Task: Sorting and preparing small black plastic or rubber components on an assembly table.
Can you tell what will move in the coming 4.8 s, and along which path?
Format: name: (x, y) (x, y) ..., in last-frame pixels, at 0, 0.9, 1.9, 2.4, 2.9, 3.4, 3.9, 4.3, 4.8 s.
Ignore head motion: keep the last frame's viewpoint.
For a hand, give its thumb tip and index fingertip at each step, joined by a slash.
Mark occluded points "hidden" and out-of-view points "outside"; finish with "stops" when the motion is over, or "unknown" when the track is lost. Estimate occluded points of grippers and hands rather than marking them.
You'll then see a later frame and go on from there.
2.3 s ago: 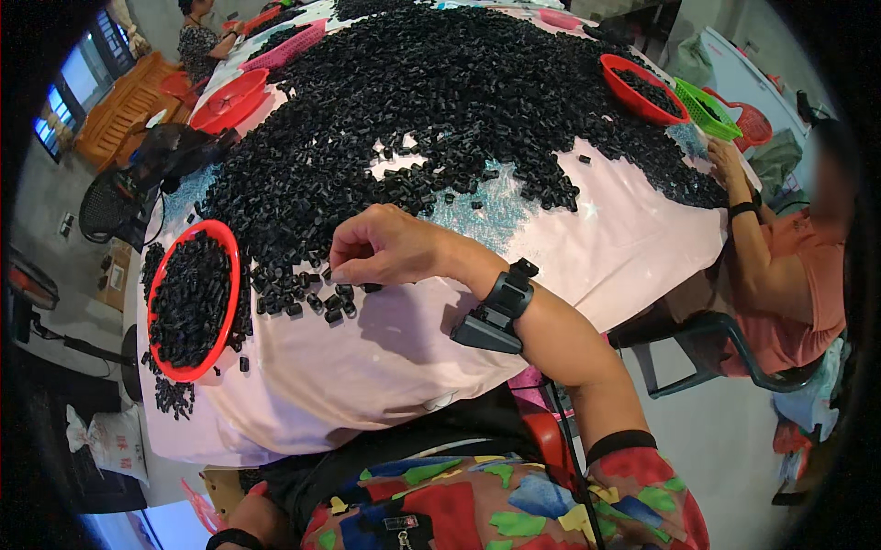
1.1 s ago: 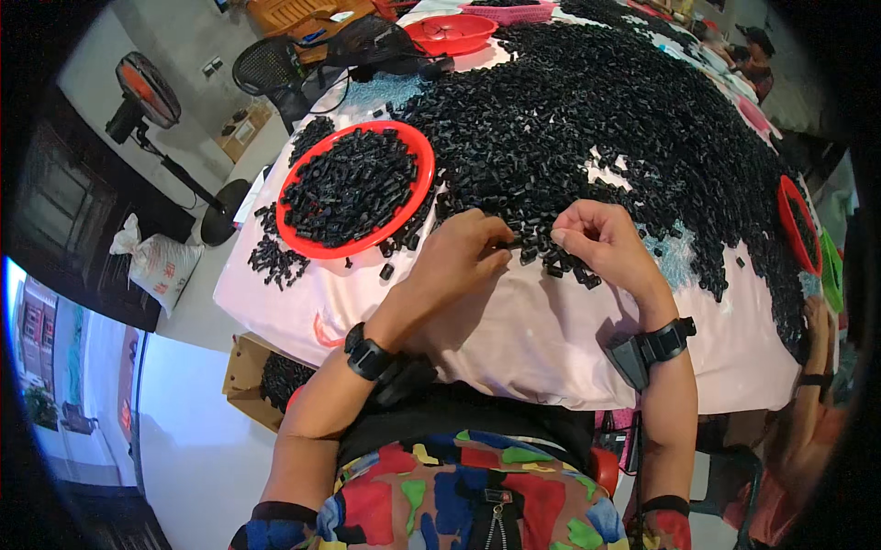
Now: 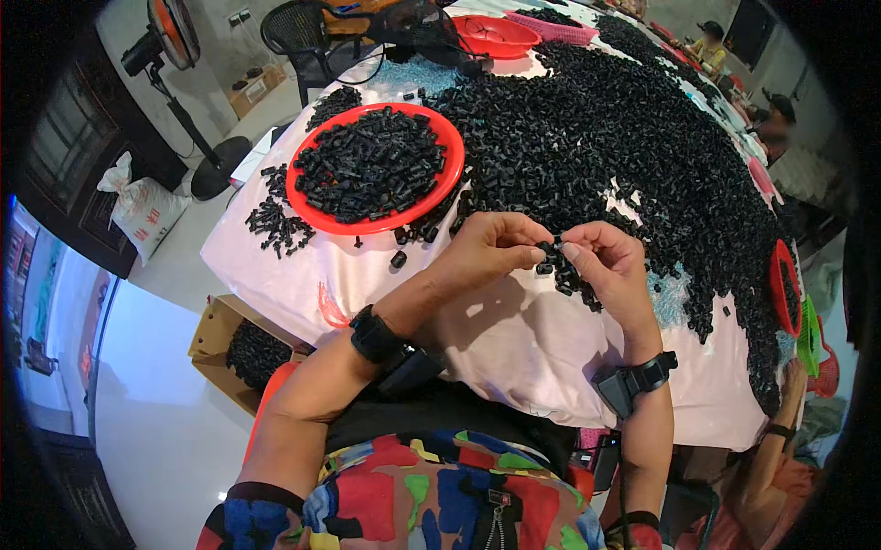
small black plastic component: (545, 250) (557, 240) (495, 197) (479, 200) (506, 230) (501, 220) (500, 224) (505, 222) (516, 233)
left hand: (544, 252)/(552, 239) (541, 232)/(553, 239) (483, 191)/(495, 185) (480, 197)/(491, 192) (496, 226)/(509, 225) (489, 217)/(501, 214) (490, 220)/(501, 216) (491, 218)/(503, 215) (504, 229)/(521, 225)
right hand: (567, 249)/(564, 241) (569, 249)/(563, 231) (709, 439)/(716, 432) (731, 411)/(739, 405) (581, 283)/(579, 270) (577, 256)/(569, 250) (568, 263)/(559, 251) (547, 255)/(541, 240) (545, 239)/(544, 232)

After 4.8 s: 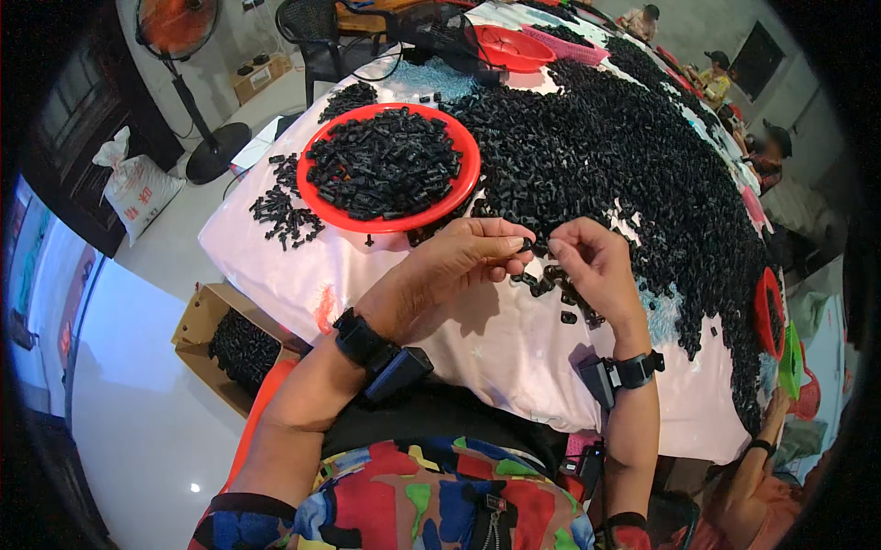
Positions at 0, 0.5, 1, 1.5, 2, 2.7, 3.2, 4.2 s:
left hand: (517, 240)/(532, 237) (529, 248)/(538, 247) (536, 250)/(542, 246) (530, 254)/(537, 247) (531, 261)/(535, 256) (533, 250)/(536, 253) (536, 244)/(540, 253) (540, 252)/(546, 274)
right hand: (552, 253)/(550, 246) (553, 253)/(544, 237) (551, 251)/(546, 236) (551, 257)/(548, 243) (549, 261)/(545, 253) (536, 267)/(536, 238) (524, 265)/(531, 229) (538, 264)/(538, 238)

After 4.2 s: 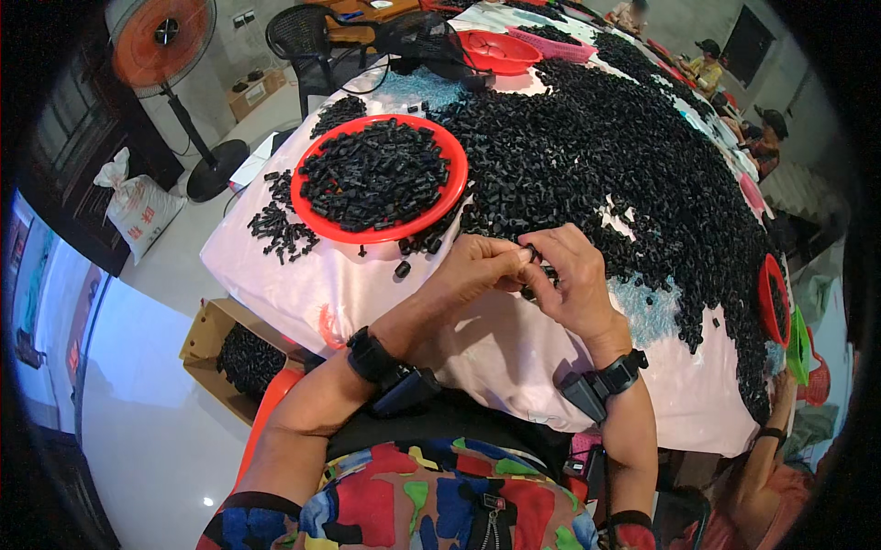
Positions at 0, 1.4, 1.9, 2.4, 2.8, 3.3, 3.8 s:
left hand: (530, 254)/(538, 275) (532, 252)/(540, 262) (533, 241)/(541, 262) (407, 151)/(425, 162) (526, 242)/(532, 244) (535, 241)/(532, 235) (302, 536)/(332, 493)
right hand: (530, 266)/(528, 240) (535, 264)/(541, 231) (533, 265)/(537, 231) (582, 251)/(582, 237) (595, 252)/(593, 251) (611, 289)/(618, 288) (610, 261)/(613, 265)

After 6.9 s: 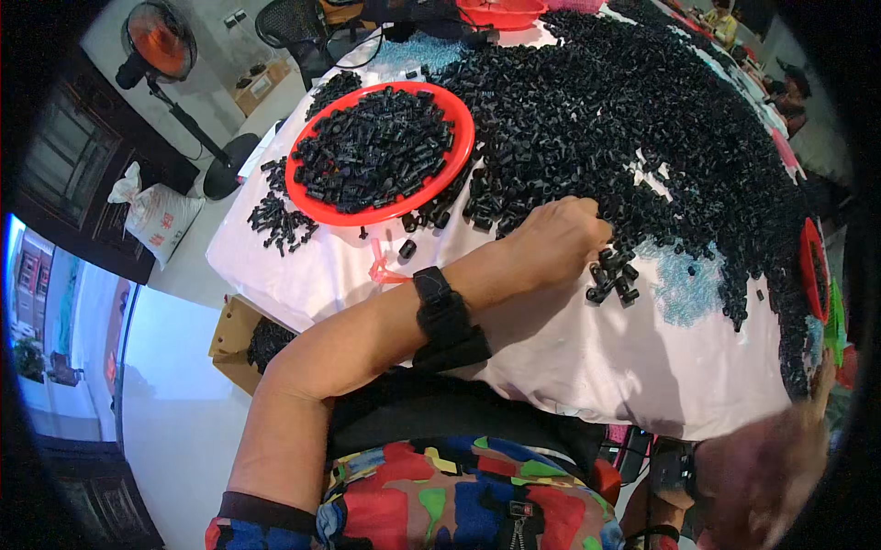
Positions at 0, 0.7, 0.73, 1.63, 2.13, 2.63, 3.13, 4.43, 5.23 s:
small black plastic component: hidden hidden hidden hidden hidden (567, 259) (588, 288) (567, 219) (561, 212)
left hand: (590, 251)/(591, 244) (563, 242)/(571, 235) (556, 241)/(565, 234) (262, 201)/(258, 194) (512, 264)/(524, 243) (561, 271)/(570, 253) (584, 296)/(588, 284) (565, 221)/(570, 234) (545, 205)/(561, 203)
right hand: (760, 483)/(759, 480) (626, 271)/(622, 264) (625, 271)/(622, 264) (660, 236)/(661, 236) (648, 255)/(647, 254) (644, 285)/(647, 277) (645, 290)/(648, 283) (579, 209)/(574, 202) (575, 218)/(572, 208)

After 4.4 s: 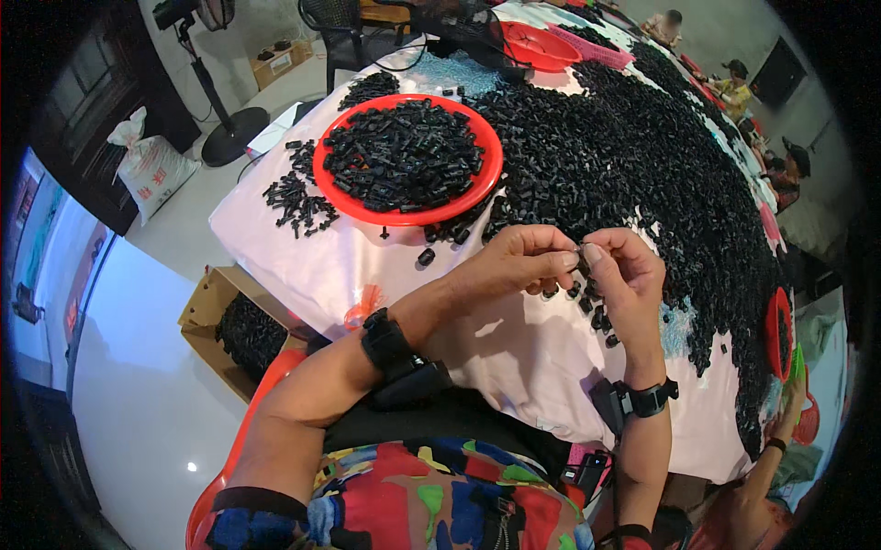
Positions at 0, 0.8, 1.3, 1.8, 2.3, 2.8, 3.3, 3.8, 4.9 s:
small black plastic component: (575, 256) (571, 248) (573, 248) (540, 225) (516, 220) (527, 224) (550, 255) (558, 261) (562, 267)
small black plastic cap: hidden hidden hidden hidden hidden (547, 268) (562, 257) (564, 260) (566, 265)
left hand: (574, 258)/(575, 269) (559, 240)/(572, 241) (559, 240)/(571, 245) (526, 220)/(532, 222) (505, 215)/(510, 216) (516, 223)/(521, 221) (544, 250)/(552, 251) (556, 262)/(559, 262) (560, 267)/(565, 268)
right hand: (587, 249)/(583, 242) (582, 256)/(581, 247) (589, 250)/(585, 236) (568, 284)/(566, 277) (567, 271)/(560, 259) (561, 270)/(553, 259) (570, 261)/(569, 259) (571, 264)/(567, 253) (573, 270)/(568, 262)

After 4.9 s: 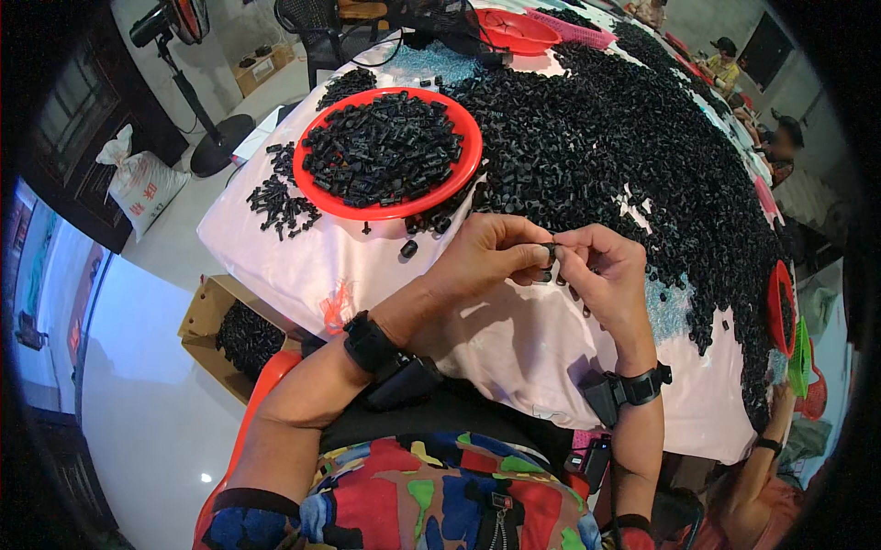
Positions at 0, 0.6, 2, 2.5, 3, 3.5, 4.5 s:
small black plastic component: (551, 252) (552, 254) (550, 240) (552, 248) (558, 246) (561, 249) (571, 249)
small black plastic cap: (555, 249) (556, 253) hidden (555, 245) (561, 244) (566, 244) (575, 246)
left hand: (548, 252)/(554, 252) (546, 254)/(554, 255) (544, 235)/(553, 245) (547, 247)/(560, 265) (550, 237)/(566, 265) (549, 247)/(561, 257) (545, 227)/(556, 244)
right hand: (562, 254)/(557, 246) (563, 257)/(559, 250) (538, 265)/(547, 219) (551, 263)/(550, 228) (554, 260)/(553, 230) (549, 262)/(555, 219) (557, 263)/(568, 227)

